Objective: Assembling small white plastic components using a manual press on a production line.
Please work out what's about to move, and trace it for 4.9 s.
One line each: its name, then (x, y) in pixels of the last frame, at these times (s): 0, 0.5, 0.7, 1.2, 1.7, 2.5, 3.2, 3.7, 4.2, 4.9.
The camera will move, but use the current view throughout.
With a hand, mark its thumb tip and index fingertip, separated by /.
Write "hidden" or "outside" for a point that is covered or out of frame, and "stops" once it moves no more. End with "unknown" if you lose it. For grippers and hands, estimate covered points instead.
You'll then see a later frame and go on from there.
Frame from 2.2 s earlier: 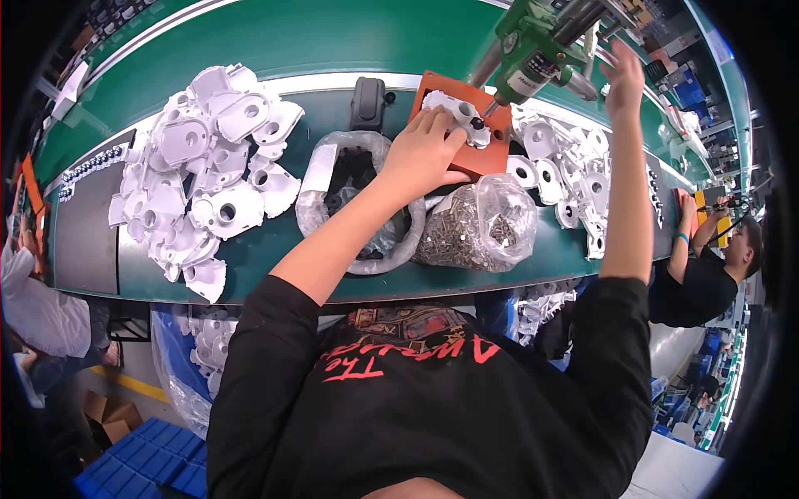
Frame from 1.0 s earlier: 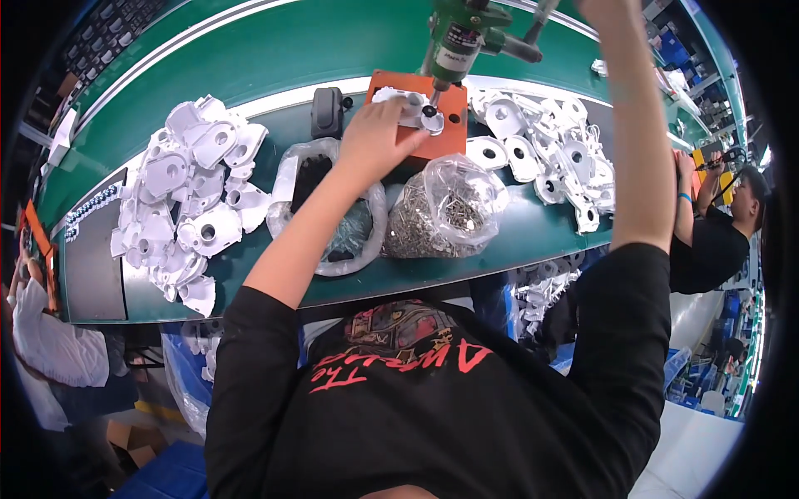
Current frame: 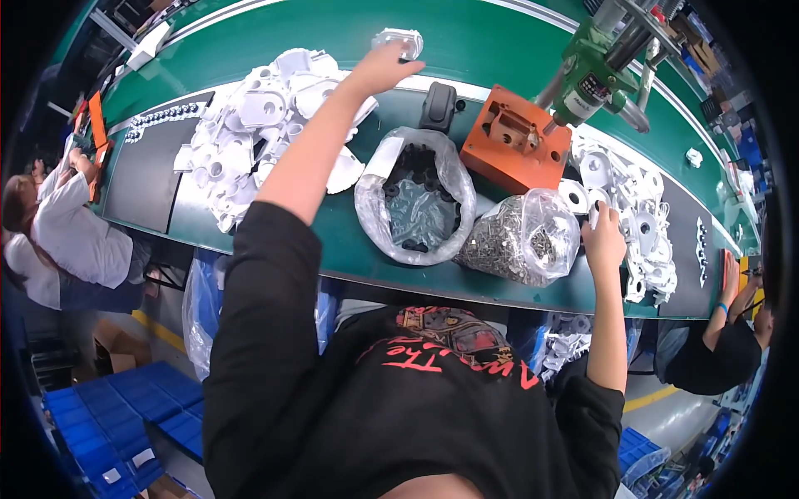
white plastic assembly with black wheel: (398, 44) (445, 44) stops
white plastic housing: hidden hidden (308, 167) (408, 165) (457, 205) (489, 167) (519, 120) (522, 129) (520, 131) (517, 134)
white ribbed plastic cover: hidden (622, 224) (622, 219) (493, 225) (472, 234) (502, 216) (521, 130) (522, 138) (521, 138) (516, 139)
left hand: (422, 66)/(405, 46) (344, 149)/(329, 126) (334, 164)/(318, 145) (406, 157)/(399, 140) (440, 218)/(464, 175) (445, 212)/(455, 191) (500, 133)/(503, 125) (510, 143)/(514, 139) (514, 146)/(509, 140) (434, 172)/(439, 159)
right hand: (588, 224)/(602, 202) (632, 217)/(632, 219) (639, 230)/(632, 226) (526, 232)/(512, 218) (499, 240)/(490, 214) (519, 238)/(516, 235) (523, 242)/(531, 228) (525, 245)/(535, 227) (525, 245)/(533, 227) (532, 240)/(536, 234)

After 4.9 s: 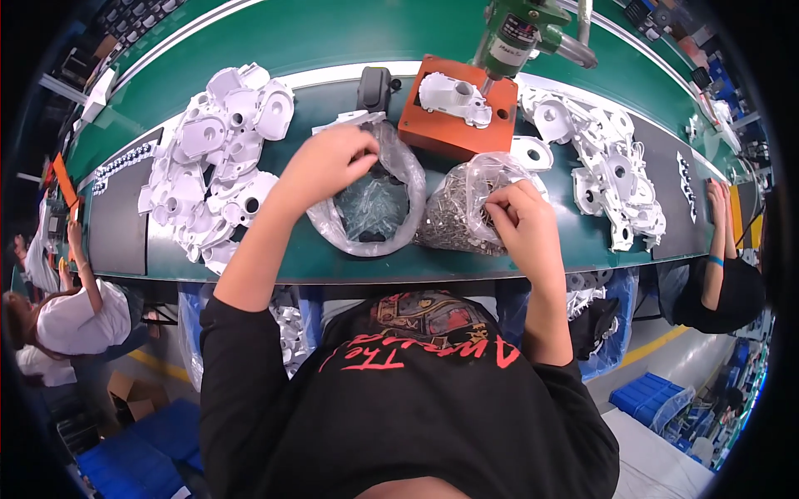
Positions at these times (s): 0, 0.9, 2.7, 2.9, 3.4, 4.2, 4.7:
small black plastic wheel: hidden (345, 173) (478, 100) stops
small metal pin: hidden hidden (484, 209) (491, 211) (548, 204) (489, 102) (482, 98)
left hand: (373, 159)/(376, 144) (357, 172)/(346, 167) (473, 93)/(479, 80) (472, 92)/(475, 78) (474, 86)/(476, 81) (456, 157)/(452, 110) (456, 157)/(453, 111)
right hand: (491, 207)/(493, 200) (498, 203)/(499, 193) (491, 214)/(489, 203) (499, 213)/(499, 204) (550, 207)/(555, 197) (497, 98)/(495, 92) (483, 98)/(483, 93)

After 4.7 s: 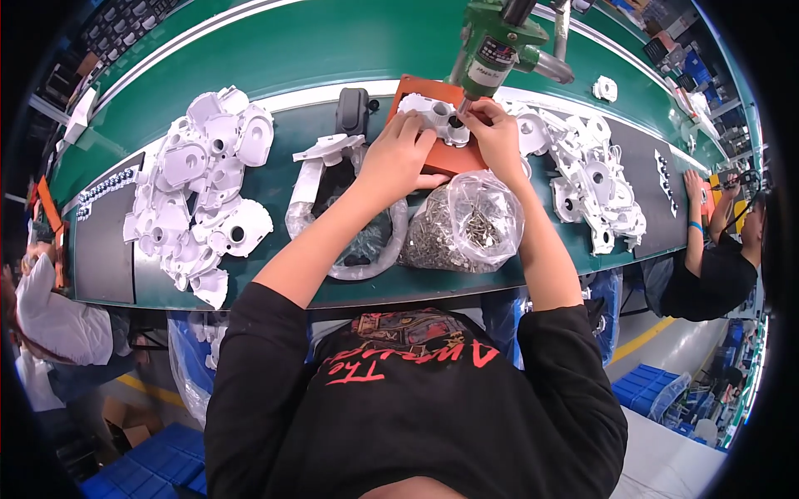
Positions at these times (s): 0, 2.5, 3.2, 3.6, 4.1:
metal press lever: (562, 27) (586, 29) (564, 34) stops
white plastic housing: (434, 119) (437, 118) (442, 112) (396, 70) (336, 35)
white ribbed plastic cover: (434, 124) (437, 123) (443, 119) (394, 79) (336, 38)
white ribbed plastic cover: hidden hidden (584, 181) (596, 182) (601, 178)
left hand: (437, 175)/(432, 130) (443, 173)/(439, 130) (444, 114)/(436, 87) (414, 72)/(380, 55) (262, 139)/(248, 114)

